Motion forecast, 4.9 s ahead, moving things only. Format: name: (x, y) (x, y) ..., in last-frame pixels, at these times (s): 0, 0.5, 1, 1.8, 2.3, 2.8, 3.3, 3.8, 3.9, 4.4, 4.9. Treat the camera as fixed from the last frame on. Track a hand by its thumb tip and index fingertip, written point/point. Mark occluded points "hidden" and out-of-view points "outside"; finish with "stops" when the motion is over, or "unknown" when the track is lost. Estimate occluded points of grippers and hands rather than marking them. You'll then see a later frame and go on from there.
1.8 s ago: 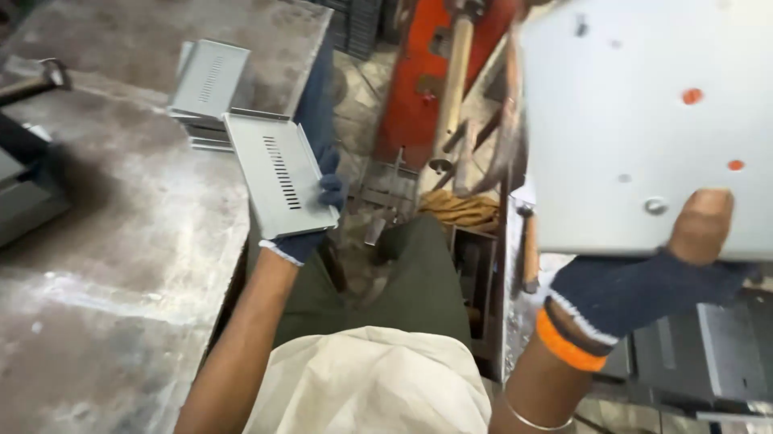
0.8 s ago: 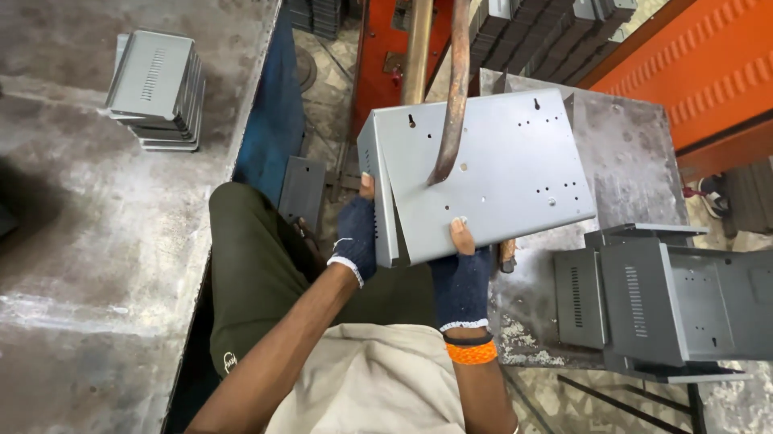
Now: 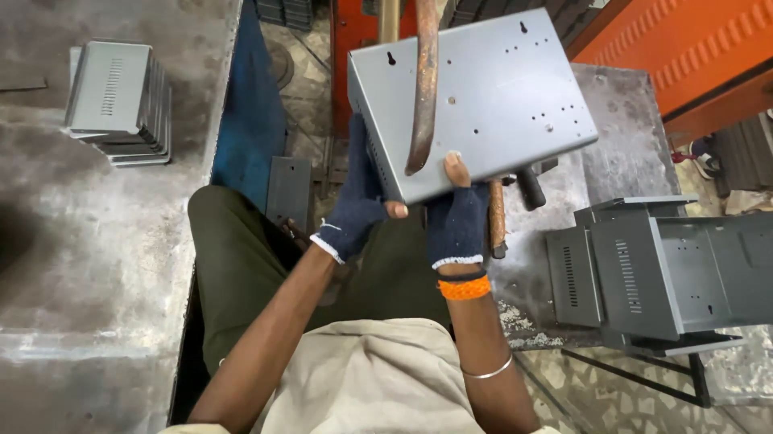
grey metal chassis with holes: (471, 106) (469, 94) (467, 99) (458, 122) (469, 108) (474, 104) (467, 90) (447, 85) (427, 92) (393, 84) (456, 116)
small grey vented panel: (372, 139) (372, 127) (373, 133) (409, 211) (442, 205) (438, 210) (458, 191) (428, 191) (402, 198) (369, 188) (425, 205)
left hand: (410, 214)/(353, 111) (408, 205)/(360, 99) (413, 213)/(357, 104) (350, 140)/(361, 109) (380, 149)/(397, 135) (379, 154)/(395, 141) (414, 172)/(404, 131) (379, 184)/(352, 128) (363, 185)/(341, 135) (318, 172)/(298, 131) (384, 184)/(351, 139)
right hand: (457, 146)/(458, 139) (455, 153)/(441, 139) (456, 158)/(441, 145) (487, 177)/(488, 167) (515, 157)/(511, 148) (513, 160)/(513, 146) (530, 132)/(523, 126) (501, 133)/(496, 124) (484, 147)/(468, 137) (447, 133)/(438, 122) (473, 174)/(483, 161)

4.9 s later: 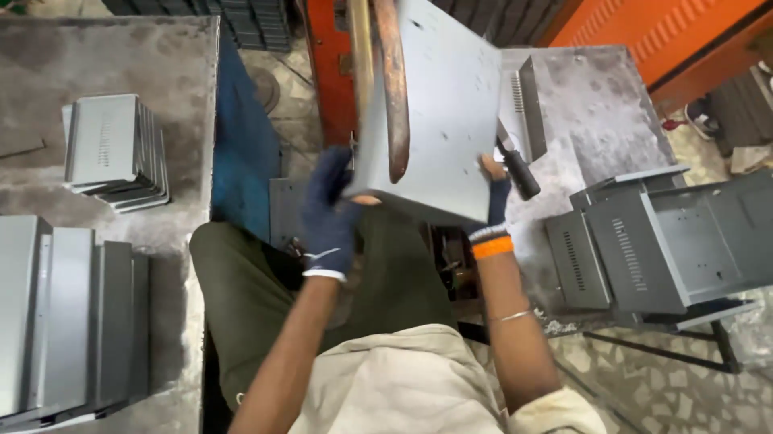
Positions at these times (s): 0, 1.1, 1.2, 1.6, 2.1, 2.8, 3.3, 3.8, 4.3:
grey metal chassis with holes: (435, 121) (468, 147) (469, 147) (467, 150) (456, 160) (460, 156) (399, 236) (356, 236) (278, 155)
small grey vented panel: (417, 211) (363, 182) (364, 182) (364, 186) (362, 195) (365, 197) (348, 255) (410, 244) (394, 200)
left hand: (371, 197)/(333, 156) (383, 194)/(360, 131) (380, 195)/(359, 133) (382, 199)/(359, 139) (377, 204)/(354, 145) (334, 187)/(358, 152) (263, 236)/(296, 224) (321, 210)/(319, 238) (344, 140)/(334, 137)
right hand: (462, 174)/(470, 160) (419, 127)/(439, 142) (425, 136)/(436, 143) (420, 141)/(435, 142) (414, 142)/(427, 149) (411, 134)/(426, 141) (432, 203)/(446, 244) (475, 208)/(463, 198) (383, 212)/(396, 155)

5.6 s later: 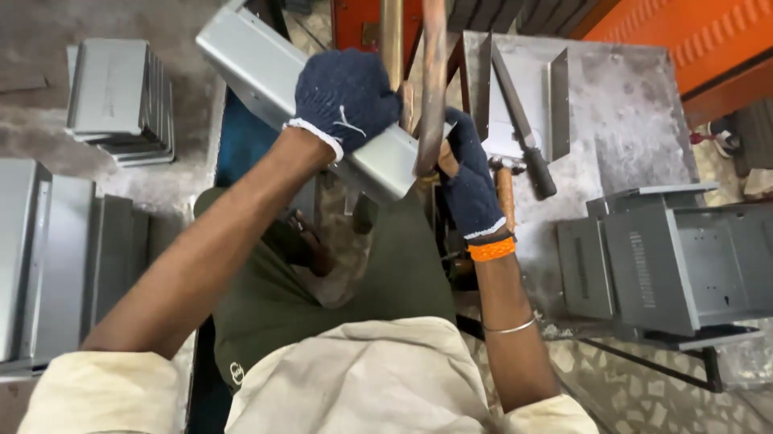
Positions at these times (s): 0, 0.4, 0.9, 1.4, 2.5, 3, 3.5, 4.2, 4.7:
grey metal chassis with holes: (314, 106) (315, 116) (299, 194) (329, 229) (409, 267) outside (745, 265) (613, 220) (613, 220)
small grey vented panel: (429, 163) (428, 177) (427, 211) (438, 206) (543, 278) outside hidden hidden hidden
wooden-handled ball-peen hammer: (505, 195) (505, 195) (509, 180) (494, 309) (510, 223) stops
left hand: (388, 122)/(370, 117) (396, 117)/(374, 116) (376, 168)/(358, 179) (377, 187)/(369, 210) (495, 272)/(474, 286) (664, 410)/(691, 407) (564, 314)/(585, 302) (3, 237)/outside outside
right hand: (445, 141)/(442, 110) (441, 168)/(442, 142) (495, 183)/(510, 172) (488, 286)/(489, 293) (566, 220)/(543, 213) outside outside (230, 249)/(248, 241) (156, 226)/(172, 217)

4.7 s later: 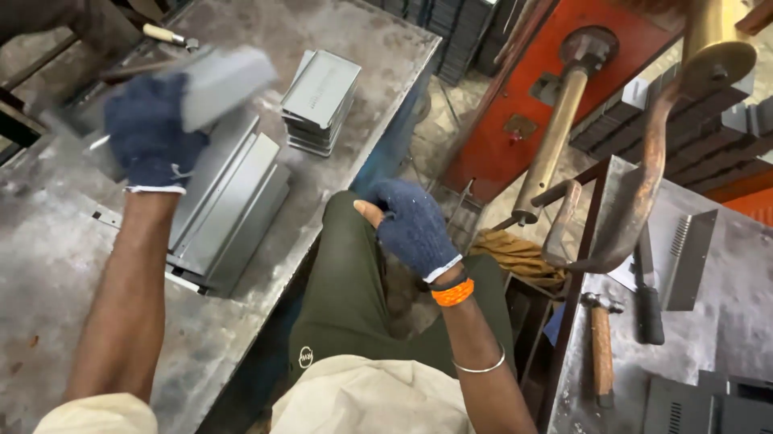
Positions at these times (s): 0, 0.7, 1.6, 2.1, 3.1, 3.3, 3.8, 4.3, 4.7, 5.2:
grey metal chassis with holes: (175, 102) (424, 125) (458, 142) outside (617, 286) (624, 290) (648, 278) (674, 238) (670, 231) (666, 241)
small grey vented panel: (321, 88) (321, 88) (351, 152) (392, 214) (491, 254) (501, 252) (527, 252) (557, 218) (560, 216) (553, 224)
left hand: (204, 117)/(189, 74) (398, 124)/(413, 92) (336, 147)/(334, 147) (393, 216)/(393, 211) (475, 237)/(482, 260) (503, 227)/(499, 249) (532, 292)/(511, 225) (548, 298)/(543, 187) (557, 289)/(547, 180) (548, 292)/(540, 191)
right hand: (358, 203)/(369, 202) (418, 181)/(453, 160) (435, 178)/(484, 175) outside (562, 328)/(566, 318) (559, 328)/(572, 316) (591, 324)/(598, 308) (630, 268)/(627, 261) (625, 262)/(624, 257) (622, 277)/(622, 266)

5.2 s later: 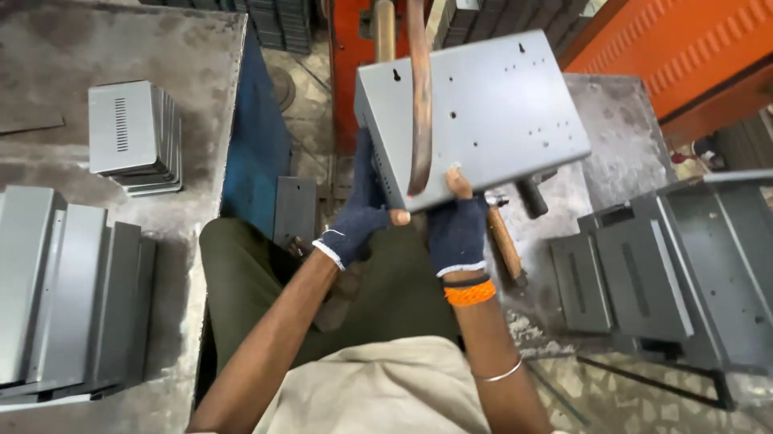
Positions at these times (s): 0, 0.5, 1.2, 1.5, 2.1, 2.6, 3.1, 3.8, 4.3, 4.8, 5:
grey metal chassis with holes: (473, 118) (446, 133) (466, 117) (470, 119) (472, 112) (470, 105) (416, 100) (388, 92) (434, 205) (491, 159) (490, 158)
small grey vented panel: (379, 151) (423, 221) (442, 216) (440, 216) (447, 211) (466, 205) (400, 202) (362, 189) (386, 192) (390, 183) (389, 182)
left hand: (406, 213)/(360, 125) (359, 176)/(371, 145) (378, 174)/(393, 156) (377, 168)/(391, 153) (384, 171)/(397, 156) (411, 196)/(391, 151) (350, 192)/(335, 149) (310, 176)/(301, 156) (393, 164)/(368, 133) (405, 197)/(383, 136) (404, 200)/(386, 140)
right hand: (456, 168)/(457, 157) (498, 167)/(499, 155) (508, 162)/(511, 150) (509, 165)/(512, 153) (514, 153)/(516, 138) (524, 140)/(517, 134) (474, 144)/(465, 135) (448, 142)/(446, 121) (458, 168)/(467, 159) (443, 132)/(460, 146) (446, 134)/(465, 145)

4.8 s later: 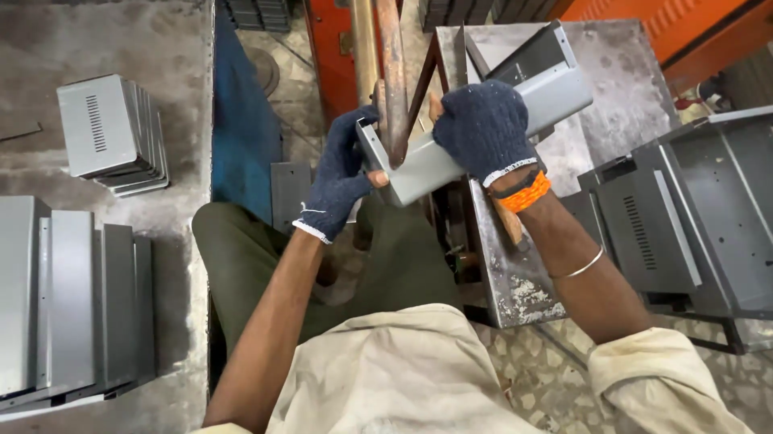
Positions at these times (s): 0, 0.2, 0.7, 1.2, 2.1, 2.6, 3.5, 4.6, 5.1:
grey metal chassis with holes: (483, 130) (483, 129) (482, 120) (470, 114) (408, 216) (297, 136) (293, 130) (288, 133) (302, 125)
small grey vented panel: (379, 163) (378, 162) (374, 154) (369, 160) (410, 222) (405, 184) (409, 175) (408, 179) (414, 165)
left hand: (395, 177)/(369, 113) (395, 179)/(372, 117) (391, 172)/(367, 114) (353, 145)/(356, 99) (311, 199)/(320, 221) (365, 130)/(350, 134) (362, 116)/(346, 112) (371, 121)/(354, 120) (389, 102)/(370, 111)
right hand: (432, 105)/(451, 119) (436, 107)/(456, 118) (438, 112)/(450, 119) (428, 111)/(435, 109) (507, 202)/(477, 179) (403, 191)/(423, 120) (399, 186)/(416, 131) (421, 171)/(422, 123) (455, 129)/(422, 119)

